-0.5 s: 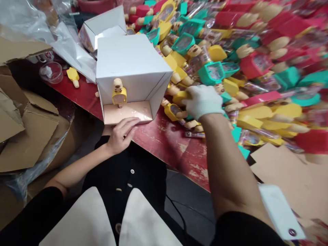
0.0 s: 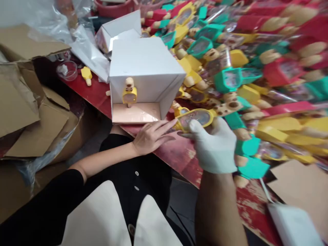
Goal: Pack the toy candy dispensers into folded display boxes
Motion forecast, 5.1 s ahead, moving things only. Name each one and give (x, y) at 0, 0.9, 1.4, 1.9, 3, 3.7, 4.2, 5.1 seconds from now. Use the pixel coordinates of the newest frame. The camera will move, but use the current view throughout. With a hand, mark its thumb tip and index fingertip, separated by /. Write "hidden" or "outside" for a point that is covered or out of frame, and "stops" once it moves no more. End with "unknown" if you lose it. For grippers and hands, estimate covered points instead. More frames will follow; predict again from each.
folded display box: (145, 79) (146, 75) (148, 79) (150, 77) (150, 77) (146, 71) (167, 68) (155, 72)
yellow candy dispenser: (197, 118) (130, 94) (135, 96) stops
yellow candy dispenser: hidden hidden hidden (149, 105) (143, 103) stops
teal candy dispenser: hidden (201, 119) (201, 119) (201, 119) (214, 110) (150, 87) (161, 78) (161, 78)
teal candy dispenser: (235, 121) (235, 121) (235, 121) (235, 121) (235, 121) (235, 121) (246, 122) (165, 91)
left hand: (170, 133)/(172, 115) (134, 92)/(126, 67) (145, 97)/(154, 74) (154, 98)/(155, 78) (157, 126)/(150, 102) (131, 75)/(127, 73) (179, 123)/(187, 101) (169, 67)/(165, 67)
right hand: (193, 120)/(196, 121) (140, 108)/(138, 94) unknown

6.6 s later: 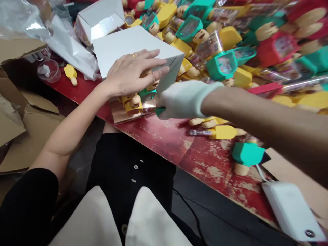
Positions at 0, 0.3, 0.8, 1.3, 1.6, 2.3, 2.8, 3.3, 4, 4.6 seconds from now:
folded display box: (137, 68) (133, 63) (130, 64) (133, 69) (128, 76) (127, 74) (128, 74) (128, 71) (126, 75) (131, 72)
teal candy dispenser: (160, 109) (153, 107) (136, 103) stops
red candy dispenser: (277, 48) (277, 48) (277, 48) (324, 18) (278, 96) (154, 94) (152, 83) stops
red candy dispenser: hidden hidden hidden hidden hidden hidden hidden hidden (321, 83) (161, 96)
left hand: (165, 73)/(163, 66) (167, 58)/(164, 60) (164, 88)/(161, 54) (147, 103)/(152, 59) (219, 126)/(208, 111) (147, 128)/(151, 116) stops
right hand: (153, 112)/(162, 107) (137, 112)/(142, 102) (161, 89)/(168, 77) (287, 33)/(319, 26) (263, 106)/(263, 85) (151, 102)/(149, 92) (150, 95)/(150, 83) (152, 91)/(155, 66) (280, 90)/(275, 88) (153, 105)/(158, 95)

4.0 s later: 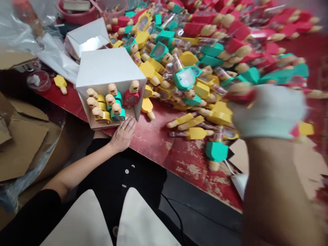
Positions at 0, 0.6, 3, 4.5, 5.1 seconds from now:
folded display box: (110, 85) (115, 83) (115, 84) (124, 86) (124, 86)
red candy dispenser: (242, 94) (140, 103) (146, 93) stops
red candy dispenser: hidden hidden (170, 121) (152, 101) (152, 101)
red candy dispenser: hidden hidden hidden (182, 160) (148, 162)
left hand: (134, 133)/(137, 122) (132, 133)/(137, 123) (141, 142)/(138, 128) (140, 159)/(142, 141) (112, 135)/(99, 120)
right hand: (223, 98)/(221, 96) (136, 111)/(139, 102) (157, 126)/(160, 119) (191, 158)/(179, 141) (150, 162)/(150, 154)

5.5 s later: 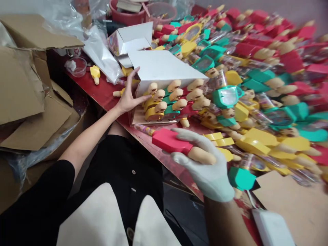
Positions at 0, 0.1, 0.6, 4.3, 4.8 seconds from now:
folded display box: (167, 83) (165, 83) (160, 81) (159, 73) (176, 71)
red candy dispenser: (173, 142) (163, 126) (162, 110) (146, 94) (146, 94)
left hand: (149, 94)/(141, 70) (141, 88)/(144, 81) (142, 90)/(144, 96) (156, 86)/(152, 84) (158, 89)/(144, 79)
right hand: (168, 152)/(173, 138) (160, 138)/(170, 125) (156, 115)/(169, 108) unknown

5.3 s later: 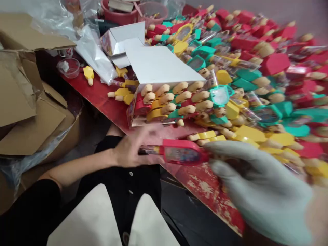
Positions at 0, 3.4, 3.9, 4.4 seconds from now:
folded display box: (164, 82) (167, 78) (176, 84) (160, 107)
yellow candy dispenser: (160, 113) (148, 101) (147, 103) hidden
teal candy dispenser: (175, 90) (166, 84) hidden hidden
teal candy dispenser: (178, 100) (166, 95) hidden hidden
teal candy dispenser: (179, 112) (165, 107) (162, 109) hidden
red candy dispenser: (191, 90) (181, 86) hidden hidden
red candy dispenser: (195, 99) (182, 96) hidden hidden
red candy dispenser: (199, 108) (181, 105) hidden hidden
red candy dispenser: (142, 96) (135, 83) hidden hidden
red candy dispenser: (183, 152) (134, 92) (133, 91) hidden
left hand: (155, 142)/(153, 124) (142, 112)/(122, 79) (136, 100)/(129, 81) (138, 128)/(140, 124)

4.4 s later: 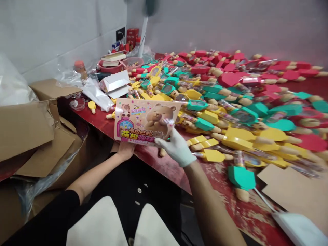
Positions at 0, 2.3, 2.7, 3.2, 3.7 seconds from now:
left hand: (136, 143)/(138, 140) outside unknown
right hand: (153, 139)/(160, 133) outside outside unknown

